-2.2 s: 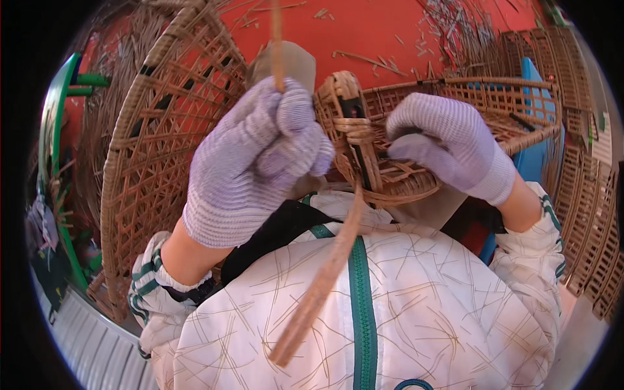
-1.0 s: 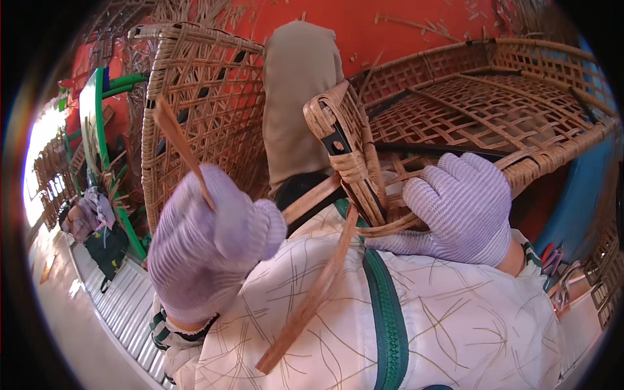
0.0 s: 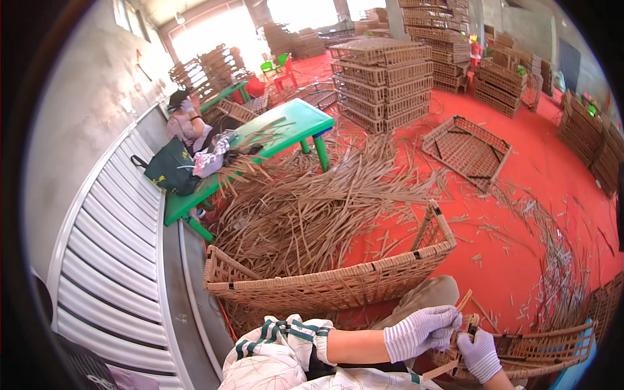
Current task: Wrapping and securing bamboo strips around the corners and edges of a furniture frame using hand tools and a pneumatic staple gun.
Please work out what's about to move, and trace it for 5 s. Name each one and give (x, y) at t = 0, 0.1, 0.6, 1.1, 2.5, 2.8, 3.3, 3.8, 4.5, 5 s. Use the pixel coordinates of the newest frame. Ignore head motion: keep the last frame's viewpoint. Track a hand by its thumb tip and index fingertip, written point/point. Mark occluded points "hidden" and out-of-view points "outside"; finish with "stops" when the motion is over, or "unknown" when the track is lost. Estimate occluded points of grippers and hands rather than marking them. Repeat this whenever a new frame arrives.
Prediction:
woven bamboo furniture frame: (522, 353) (525, 352) (533, 357) (527, 353) (532, 352) (530, 353) (530, 351) (533, 348) (530, 356) (527, 365)
bamboo wrapping strip: (457, 311) (461, 304) (491, 319) (499, 326) (504, 326) (504, 331) (504, 324) (508, 321) stops
left hand: (454, 310)/(457, 322) (458, 304)/(460, 315) (489, 321)/(488, 332) (460, 312)/(467, 305) (481, 291)/(476, 265) (491, 310)/(491, 304) (492, 305)/(492, 305) (497, 302)/(497, 302) (486, 306)/(488, 291) (473, 321)/(481, 302)
right hand: (462, 334)/(464, 342) (463, 334)/(464, 342) (459, 352)/(467, 350) (482, 325)/(474, 330) (485, 324)/(475, 330) (484, 329)/(474, 335) (488, 321)/(477, 329) (493, 319)/(481, 327) (494, 320)/(482, 326) (494, 317)/(484, 321)

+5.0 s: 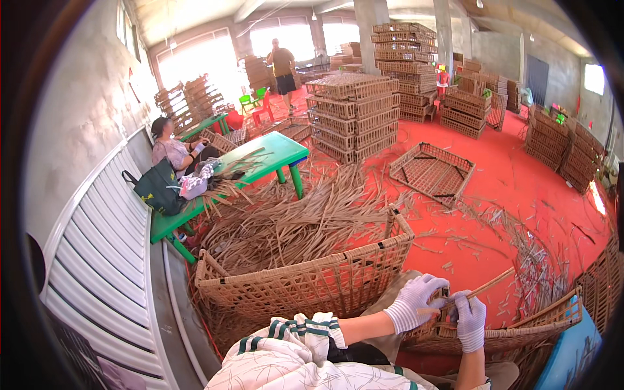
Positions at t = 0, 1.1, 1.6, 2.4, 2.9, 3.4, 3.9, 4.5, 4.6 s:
left hand: (441, 302)/(445, 285) (435, 320)/(439, 315) (436, 320)/(442, 308) (435, 324)/(437, 315) stops

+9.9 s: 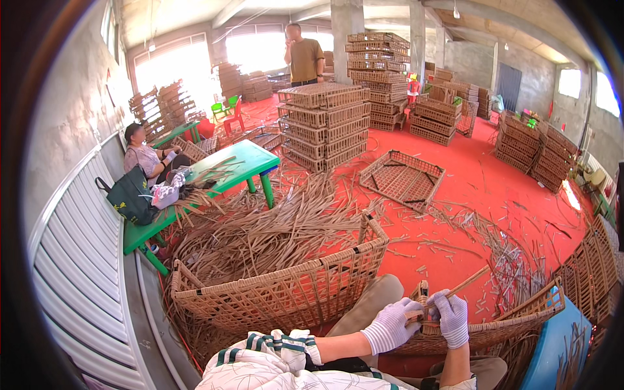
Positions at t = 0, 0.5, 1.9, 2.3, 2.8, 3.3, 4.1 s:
right hand: (440, 295)/(431, 303) (440, 292)/(431, 303) (438, 295)/(429, 304) (436, 297)/(428, 305) (433, 299)/(425, 306) (434, 298)/(427, 303) (430, 309)/(425, 309)

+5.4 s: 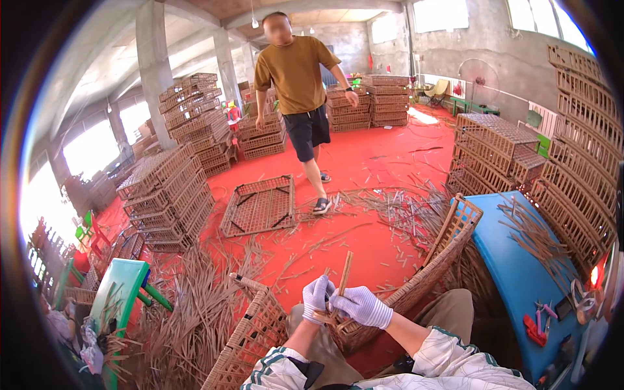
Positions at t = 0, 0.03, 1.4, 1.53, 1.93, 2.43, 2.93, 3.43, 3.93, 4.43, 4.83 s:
woven bamboo furniture frame: (414, 288) (414, 288) (407, 292) (407, 293) (403, 292) (396, 290) (398, 288) (413, 282) (422, 291) (423, 290) (419, 286)
bamboo wrapping strip: (341, 291) (341, 291) (343, 298) (346, 299) (349, 303) (350, 323) (355, 318) (352, 301) (355, 295) (358, 296) (362, 295)
left hand: (322, 276)/(332, 289) (322, 276)/(332, 289) (307, 312)/(307, 312) (310, 311)/(312, 312) (303, 316)/(307, 311) (314, 313)/(315, 314) (315, 314)/(317, 310) (296, 298)/(303, 299) (231, 381)/(233, 333) (246, 331)/(251, 310) (235, 305)/(240, 295)
right hand: (334, 301)/(332, 307) (334, 301)/(332, 307) (337, 305)/(336, 313) (339, 306)/(338, 314) (340, 309)/(339, 313) (339, 319)/(339, 318) (347, 321)/(347, 325) (344, 308)/(343, 317) (345, 303)/(343, 313) (349, 301)/(347, 312) (351, 304)/(350, 314)

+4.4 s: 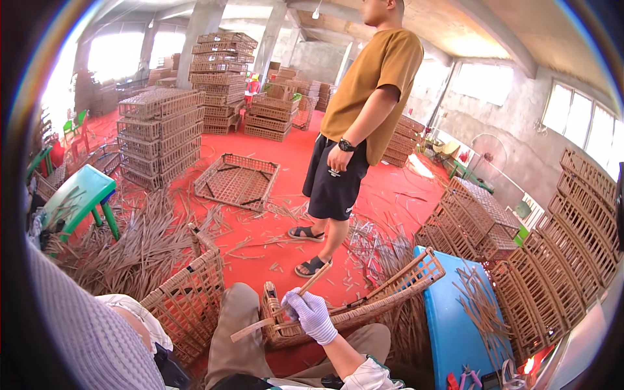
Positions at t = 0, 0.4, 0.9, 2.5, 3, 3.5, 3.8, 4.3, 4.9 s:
woven bamboo furniture frame: (363, 310) (360, 305) (364, 304) (362, 309) (359, 303) (358, 308) (356, 307) (326, 308) (310, 305)
bamboo wrapping strip: (300, 292) (305, 292) (306, 291) (303, 293) (302, 294) (304, 295) (308, 297) (318, 310) (312, 311)
left hand: (231, 221)/(232, 219) (223, 204)/(224, 208) (217, 183)/(220, 191) (143, 264)/(163, 267) (276, 316)/(282, 311) (281, 317)/(278, 306) (279, 314)/(281, 305) (266, 319)/(269, 313) (272, 330)/(286, 309)
right hand: (290, 294)/(284, 303) (291, 297)/(286, 306) (289, 293)/(285, 302) (288, 298)/(283, 307) (293, 295)/(287, 305) (294, 295)/(288, 305) (297, 298)/(290, 305) (302, 309)/(295, 315) (305, 309)/(297, 312)

